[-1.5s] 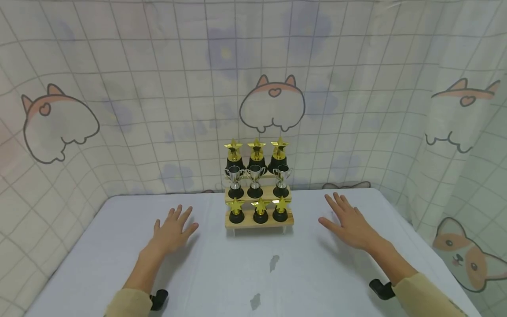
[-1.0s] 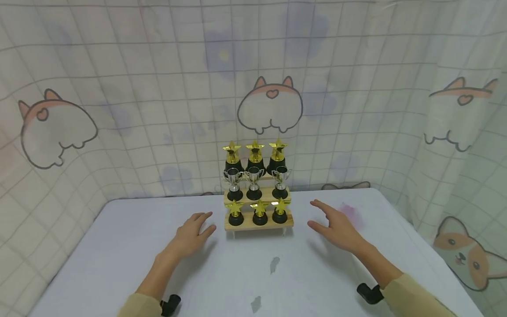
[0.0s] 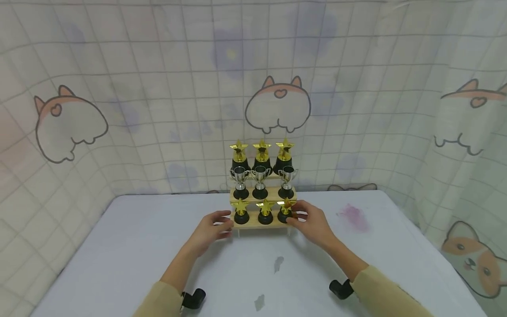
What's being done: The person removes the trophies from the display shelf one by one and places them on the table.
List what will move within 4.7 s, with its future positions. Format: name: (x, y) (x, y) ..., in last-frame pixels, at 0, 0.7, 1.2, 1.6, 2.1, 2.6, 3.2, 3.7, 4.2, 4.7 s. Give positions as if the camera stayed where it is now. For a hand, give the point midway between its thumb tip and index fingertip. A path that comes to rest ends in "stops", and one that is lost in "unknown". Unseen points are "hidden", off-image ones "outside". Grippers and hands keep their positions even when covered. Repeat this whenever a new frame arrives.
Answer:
small gold star trophy: (286, 211) (285, 212) (286, 212) (287, 213) (288, 215) (285, 224) (270, 242) (264, 245) (256, 248) (250, 248)
right hand: (285, 211) (284, 213) (284, 213) (285, 214) (286, 216) (282, 225) (268, 242) (263, 246) (257, 249) (250, 248)

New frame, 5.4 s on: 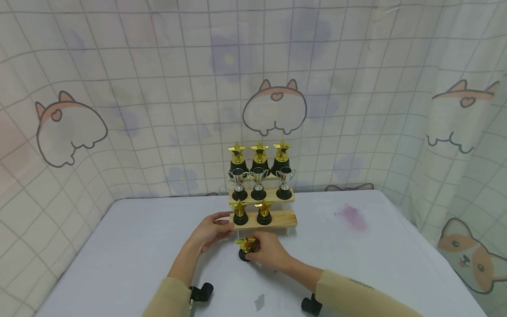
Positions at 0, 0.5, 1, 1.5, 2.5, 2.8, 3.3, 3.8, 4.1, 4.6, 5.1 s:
small gold star trophy: (264, 213) (264, 213) (264, 213) (264, 213) (264, 213) (265, 212) (266, 212) (268, 217) (268, 220) (268, 228) (268, 238)
right hand: (246, 246) (243, 245) (251, 243) (268, 221) (264, 213) (263, 214) (265, 214) (267, 219) (267, 222) (266, 231) (266, 240)

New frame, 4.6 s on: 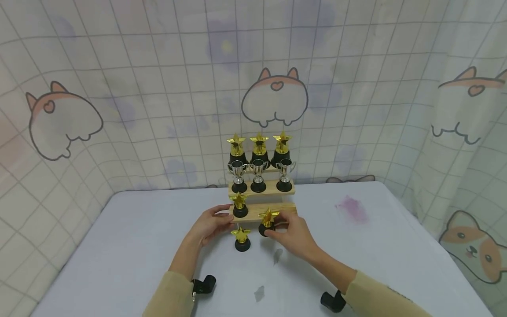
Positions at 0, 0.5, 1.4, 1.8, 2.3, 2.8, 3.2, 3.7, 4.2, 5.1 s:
small gold star trophy: (268, 222) (268, 232) (266, 238) stops
right hand: (266, 224) (266, 233) (266, 239) (262, 238) (261, 236) (269, 232) (274, 221) (265, 209) (253, 208) (242, 206)

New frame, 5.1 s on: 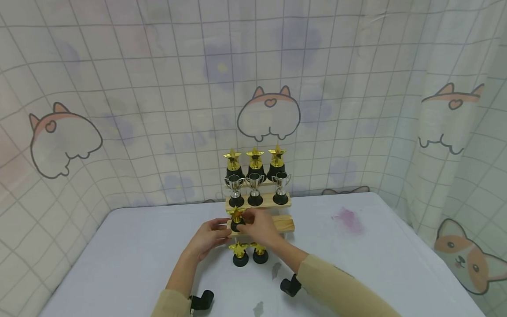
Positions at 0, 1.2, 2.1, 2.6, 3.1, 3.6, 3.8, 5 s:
small gold star trophy: (236, 219) (239, 221) (247, 221) (256, 222) (267, 222) (277, 226) (279, 228) (282, 246)
right hand: (239, 218) (239, 221) (247, 219) (255, 221) (265, 221) (274, 226) (275, 229) (279, 246)

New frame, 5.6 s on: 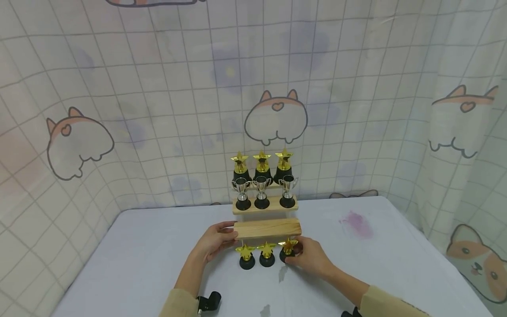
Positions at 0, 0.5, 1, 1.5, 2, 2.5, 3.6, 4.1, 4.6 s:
right hand: (285, 247) (297, 245) (301, 220) (293, 199) (289, 193) (287, 194) (285, 195) (287, 197) (286, 204)

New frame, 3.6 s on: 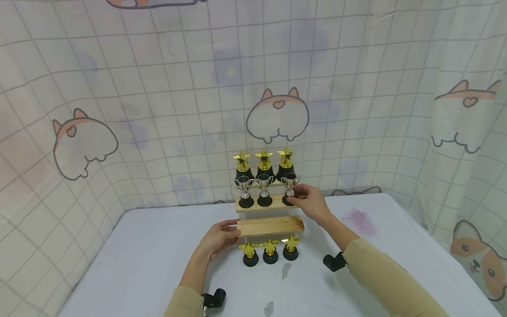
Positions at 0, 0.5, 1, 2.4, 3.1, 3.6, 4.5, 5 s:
silver cup trophy: (290, 189) (292, 190) (291, 198) (284, 222) (282, 226) (278, 234) (264, 256) (259, 266)
right hand: (288, 193) (289, 194) (288, 202) (281, 225) (278, 229) (276, 237) (263, 259) (258, 268)

